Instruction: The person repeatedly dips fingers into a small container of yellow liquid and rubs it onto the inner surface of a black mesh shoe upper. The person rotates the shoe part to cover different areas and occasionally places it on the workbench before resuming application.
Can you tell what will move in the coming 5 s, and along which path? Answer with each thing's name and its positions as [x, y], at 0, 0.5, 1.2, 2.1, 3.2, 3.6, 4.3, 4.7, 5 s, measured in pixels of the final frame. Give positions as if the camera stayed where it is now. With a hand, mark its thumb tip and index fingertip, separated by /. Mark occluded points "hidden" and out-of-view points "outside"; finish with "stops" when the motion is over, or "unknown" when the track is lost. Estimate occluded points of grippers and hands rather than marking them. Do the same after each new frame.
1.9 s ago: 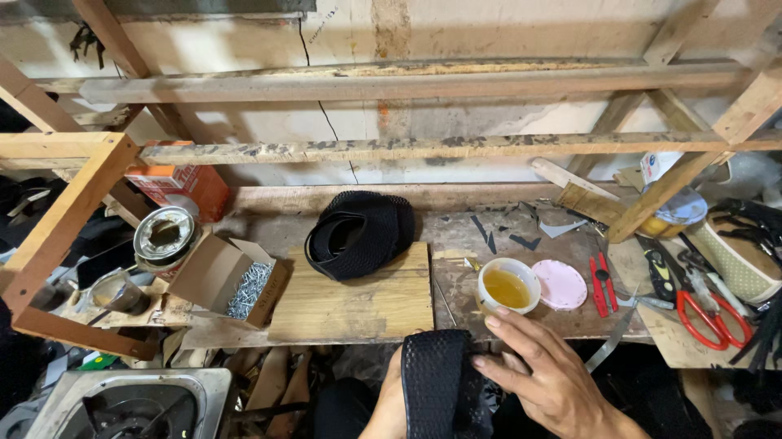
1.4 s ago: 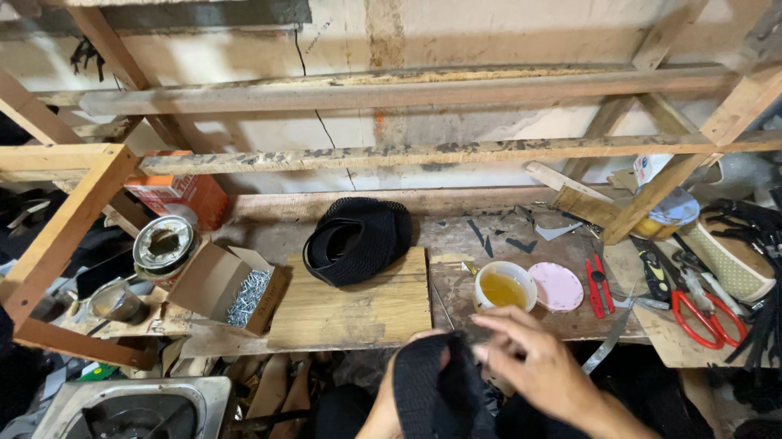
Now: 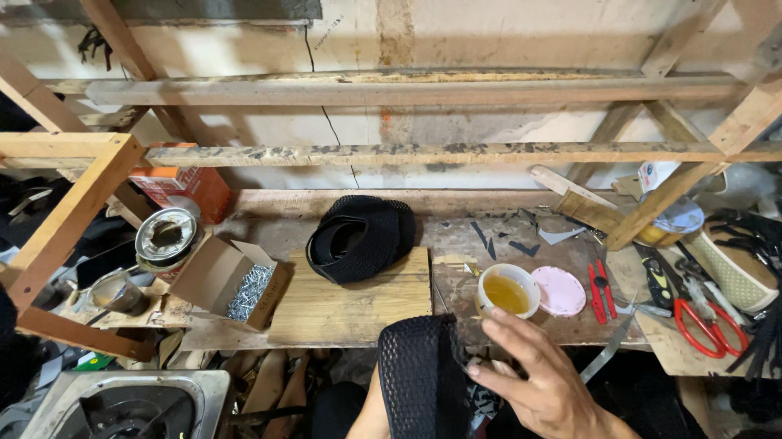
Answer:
black mesh shoe upper: [422, 376] [415, 384] [431, 390] [431, 394] [426, 393] [431, 388] [408, 383] [425, 385] [416, 385]
left hand: [423, 356]/[433, 350] [429, 351]/[440, 344] [433, 358]/[444, 353] [427, 358]/[440, 354] [434, 352]/[439, 342] [425, 349]/[428, 351] [424, 373]/[435, 368] [454, 381]/[470, 367] [442, 383]/[456, 368]
right hand: [494, 376]/[474, 367] [492, 328]/[505, 301] [489, 377]/[464, 358] [481, 337]/[484, 316] [492, 385]/[468, 369] [479, 392]/[472, 346] [511, 326]/[516, 320] [488, 381]/[464, 361] [503, 391]/[473, 383]

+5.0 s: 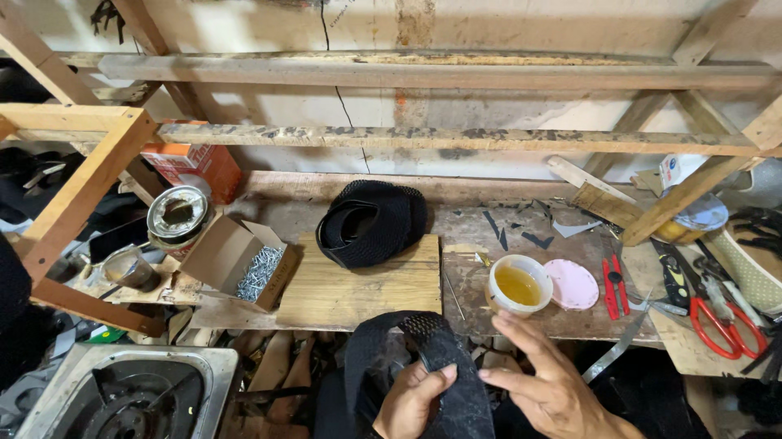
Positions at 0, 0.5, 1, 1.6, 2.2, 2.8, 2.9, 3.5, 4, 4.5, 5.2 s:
black mesh shoe upper: [422, 372] [420, 370] [417, 364] [419, 366] [415, 366] [418, 370] [415, 370] [418, 374] [413, 373] [412, 377] [431, 394]
left hand: [448, 372]/[462, 357] [445, 355]/[457, 348] [447, 362]/[432, 383] [442, 361]/[453, 369] [434, 358]/[447, 365] [451, 370]/[466, 382] [436, 369]/[450, 381] [445, 382]/[462, 380] [435, 374]/[447, 384] [432, 373]/[448, 384] [433, 400]/[442, 373]
right hand: [509, 382]/[480, 373] [503, 378]/[479, 366] [500, 316]/[511, 291] [497, 404]/[481, 374] [506, 395]/[480, 379] [490, 387]/[481, 346] [507, 339]/[509, 310] [500, 374]/[471, 356] [510, 391]/[479, 376] [506, 382]/[475, 365] [485, 341]/[481, 313]

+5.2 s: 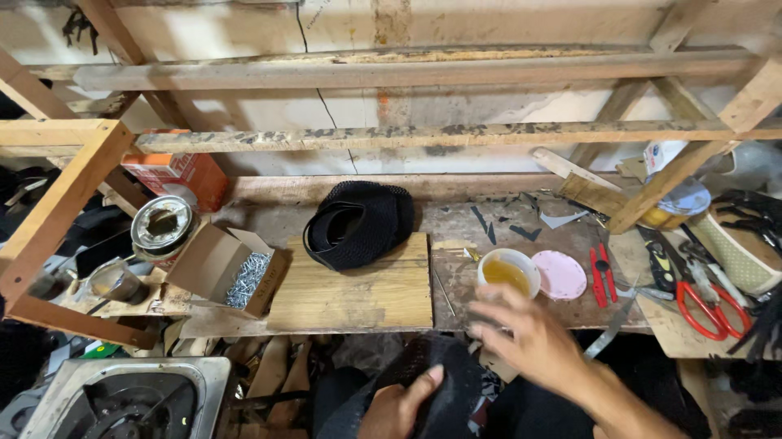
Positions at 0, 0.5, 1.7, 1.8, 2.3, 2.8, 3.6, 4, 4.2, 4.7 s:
black mesh shoe upper: [428, 390] [406, 381] [407, 389] [395, 385] [395, 377] [400, 380] [426, 371] stops
left hand: [430, 396]/[438, 369] [425, 377]/[439, 374] [425, 397]/[439, 386] [419, 386]/[428, 386] [405, 357]/[425, 352] [407, 368]/[427, 363] [426, 347]/[435, 328] [426, 352]/[436, 338] [428, 370]/[445, 342] [425, 367]/[443, 346]
right hand: [477, 335]/[472, 308] [508, 333]/[506, 325] [498, 370]/[467, 352] [510, 355]/[483, 334] [490, 357]/[483, 322] [492, 367]/[467, 357] [487, 304]/[498, 270] [506, 328]/[504, 315] [491, 370]/[472, 345] [500, 357]/[481, 339]

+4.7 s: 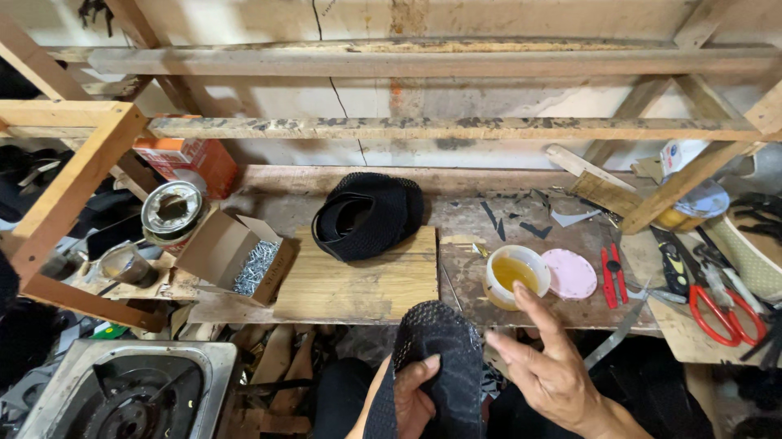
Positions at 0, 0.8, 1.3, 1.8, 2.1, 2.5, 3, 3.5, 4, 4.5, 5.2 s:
black mesh shoe upper: [434, 368] [434, 358] [430, 358] [437, 359] [437, 358] [429, 351] [427, 353] [431, 349] [430, 350] [416, 362] [413, 337]
left hand: [430, 361]/[448, 340] [440, 342]/[448, 327] [432, 347]/[443, 333] [451, 365]/[463, 337] [446, 356]/[458, 334] [433, 340]/[447, 326] [438, 351]/[454, 354] [447, 352]/[472, 348] [437, 351]/[452, 361] [453, 359]/[465, 366] [451, 351]/[441, 371]
right hand: [506, 354]/[488, 335] [490, 335]/[485, 303] [511, 324]/[510, 321] [496, 359]/[475, 338] [502, 358]/[481, 343] [488, 374]/[480, 343] [500, 316]/[512, 282] [498, 375]/[476, 346] [508, 365]/[485, 346] [493, 352]/[487, 315] [491, 365]/[472, 341]

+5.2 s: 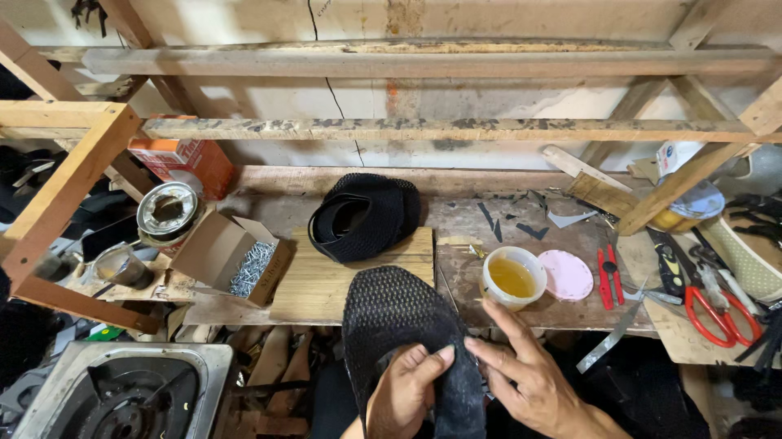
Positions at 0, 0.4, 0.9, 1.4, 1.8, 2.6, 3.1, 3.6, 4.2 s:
black mesh shoe upper: [409, 339] [410, 340] [391, 360] [372, 344] [386, 327] [395, 326] [369, 380] [385, 384] [390, 392]
left hand: [448, 352]/[438, 372] [444, 351]/[430, 380] [448, 354]/[456, 358] [426, 344]/[434, 342] [440, 347]/[451, 344] [438, 335]/[440, 332] [428, 343]/[444, 344] [437, 340]/[460, 336] [442, 338]/[459, 332]
right hand: [488, 366]/[469, 342] [500, 368]/[478, 350] [476, 373]/[471, 328] [506, 296]/[517, 281] [477, 382]/[458, 357] [467, 383]/[469, 326] [511, 312]/[522, 294] [484, 367]/[467, 340] [497, 374]/[468, 354]

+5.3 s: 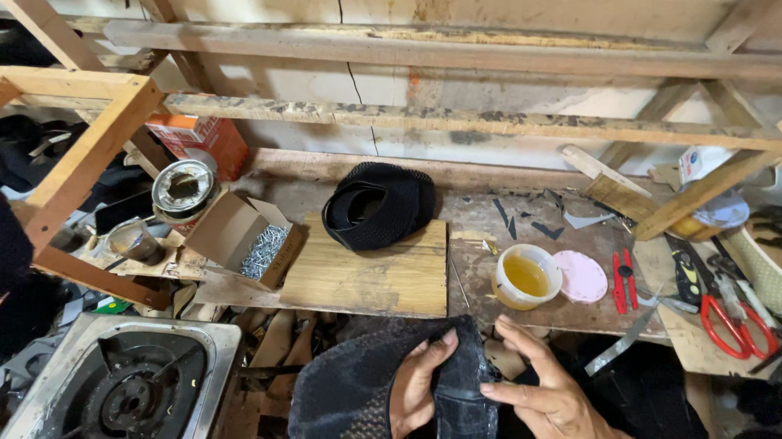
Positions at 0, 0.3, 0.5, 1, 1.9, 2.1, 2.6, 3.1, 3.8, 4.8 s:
black mesh shoe upper: [389, 380] [382, 379] [392, 378] [383, 373] [387, 358] [405, 342] [579, 402] outside outside hidden
black mesh shoe upper: [379, 206] [379, 206] [379, 206] [379, 206] [379, 206] [379, 206] [379, 206] [379, 206] [379, 206] [366, 219]
left hand: [449, 334]/[466, 331] [446, 330]/[465, 329] [435, 336]/[472, 338] [443, 324]/[459, 318] [488, 370]/[484, 342] [492, 370]/[489, 348] [433, 380]/[441, 367] [408, 279]/[403, 278] [401, 284]/[401, 276] [327, 197]/[317, 185]
right hand: [500, 399]/[484, 394] [524, 382]/[497, 367] [506, 394]/[479, 378] [489, 405]/[500, 340] [506, 378]/[545, 329] [504, 392]/[547, 337] outside outside outside [548, 360]/[551, 326]

